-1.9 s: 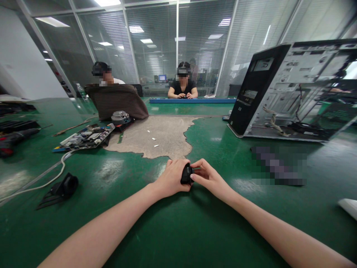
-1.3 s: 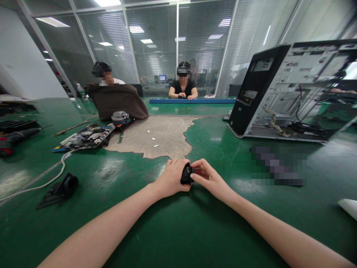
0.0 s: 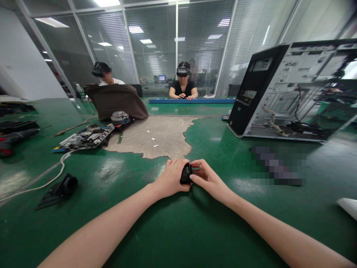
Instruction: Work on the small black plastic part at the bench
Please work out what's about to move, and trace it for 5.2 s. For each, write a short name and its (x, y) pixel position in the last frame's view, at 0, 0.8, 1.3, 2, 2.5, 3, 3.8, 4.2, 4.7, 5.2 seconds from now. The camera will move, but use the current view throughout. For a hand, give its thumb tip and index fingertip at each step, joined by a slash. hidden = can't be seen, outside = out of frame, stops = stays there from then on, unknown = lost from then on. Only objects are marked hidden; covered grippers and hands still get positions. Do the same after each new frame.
small black plastic part: (186, 174) (187, 174) (184, 169) (185, 173) (188, 179) (190, 182) (187, 179) stops
left hand: (189, 185)/(192, 165) (189, 185)/(192, 165) (189, 180)/(188, 162) (190, 184)/(189, 165) (193, 194)/(194, 170) (193, 194)/(196, 172) (194, 190)/(194, 167) stops
right hand: (191, 176)/(192, 168) (194, 178)/(190, 167) (195, 181)/(194, 162) (196, 181)/(190, 167) (188, 193)/(186, 173) (188, 189)/(186, 179) (190, 173)/(191, 174) (192, 181)/(194, 173) (192, 180)/(193, 174) (193, 183)/(194, 174)

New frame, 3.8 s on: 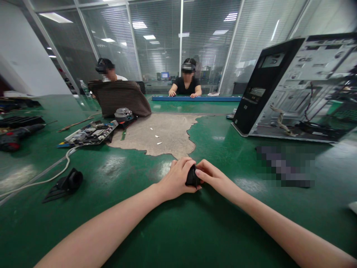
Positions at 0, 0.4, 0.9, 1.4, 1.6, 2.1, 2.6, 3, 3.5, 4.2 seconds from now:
left hand: (199, 189)/(199, 165) (199, 188)/(198, 165) (198, 189)/(198, 168) (198, 187)/(198, 166) (198, 188)/(198, 165) (200, 188)/(199, 164) (194, 192)/(193, 169) stops
right hand: (196, 171)/(196, 173) (197, 179)/(199, 172) (198, 178)/(199, 173) (199, 182)/(200, 172) (199, 175)/(199, 171) (199, 179)/(199, 171) (192, 175)/(191, 172) (194, 178)/(191, 173) (193, 180)/(191, 171) (193, 176)/(190, 169)

